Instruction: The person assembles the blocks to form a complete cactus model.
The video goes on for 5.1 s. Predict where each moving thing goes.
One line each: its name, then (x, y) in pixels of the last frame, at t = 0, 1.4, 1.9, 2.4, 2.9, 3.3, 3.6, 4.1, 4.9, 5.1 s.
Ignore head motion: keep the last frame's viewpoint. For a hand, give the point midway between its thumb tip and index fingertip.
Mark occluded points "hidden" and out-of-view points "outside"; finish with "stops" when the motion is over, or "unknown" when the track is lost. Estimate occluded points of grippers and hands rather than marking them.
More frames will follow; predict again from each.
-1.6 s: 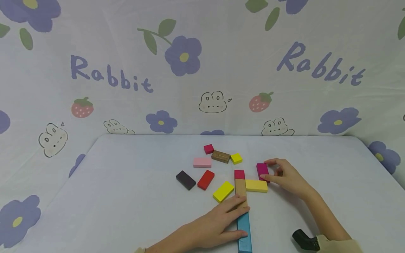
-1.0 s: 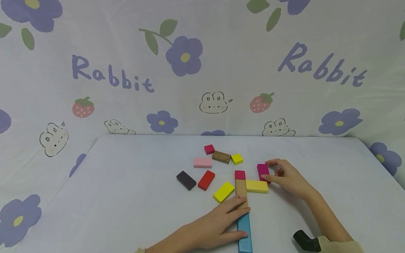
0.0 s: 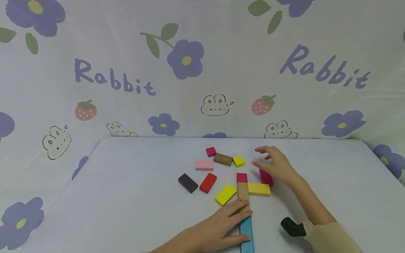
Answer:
brown wood-grain block: (223, 160) (223, 159) (226, 156) (235, 151) (245, 150) (252, 150) (255, 152) (258, 155) stops
right hand: (252, 154) (228, 157) (230, 155) (238, 151) (248, 150) (254, 150) (257, 152) (260, 155) (253, 149) (253, 149)

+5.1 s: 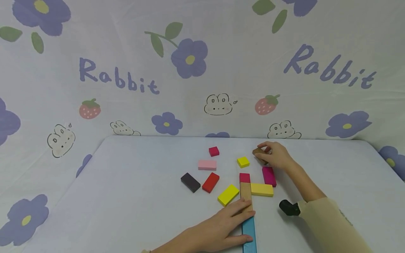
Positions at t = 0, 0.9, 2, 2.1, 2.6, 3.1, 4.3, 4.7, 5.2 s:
right hand: (256, 149) (262, 150) (261, 152) (262, 152) (262, 153) (261, 153) (262, 160) (261, 168) (258, 174)

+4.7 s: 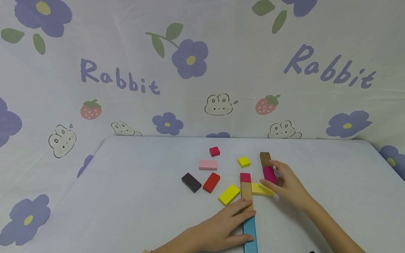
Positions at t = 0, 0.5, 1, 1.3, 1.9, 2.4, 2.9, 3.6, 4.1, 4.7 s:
bright yellow rectangular block: (229, 194) (229, 194) (229, 194) (229, 194) (230, 194) (231, 196) (230, 190) (233, 185) (243, 171) (251, 160)
left hand: (255, 217) (254, 217) (255, 216) (248, 199) (236, 188) (236, 190) (236, 185) (239, 181) (246, 168) (254, 157)

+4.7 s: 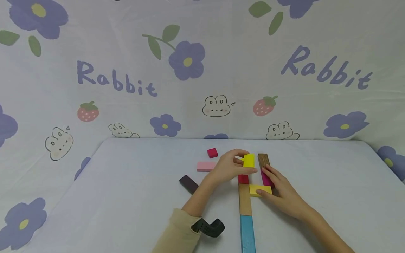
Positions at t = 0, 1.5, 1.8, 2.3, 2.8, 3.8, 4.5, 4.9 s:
bright yellow rectangular block: (249, 162) (240, 162) (240, 163) (242, 164) stops
left hand: (252, 158) (243, 157) (240, 157) (242, 159) (242, 159) (239, 155) (220, 154) (213, 157)

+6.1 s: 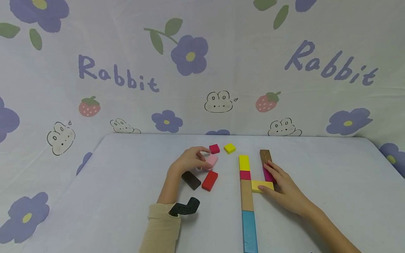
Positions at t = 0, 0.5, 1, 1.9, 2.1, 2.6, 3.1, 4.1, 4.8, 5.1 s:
light pink rectangular block: (210, 162) (210, 165) (210, 163) (210, 149) (211, 145) (216, 143) (227, 144) (245, 143) (239, 140) (240, 142)
left hand: (214, 156) (214, 161) (213, 160) (213, 148) (215, 144) (219, 142) (229, 143) (245, 141) (240, 139) (241, 140)

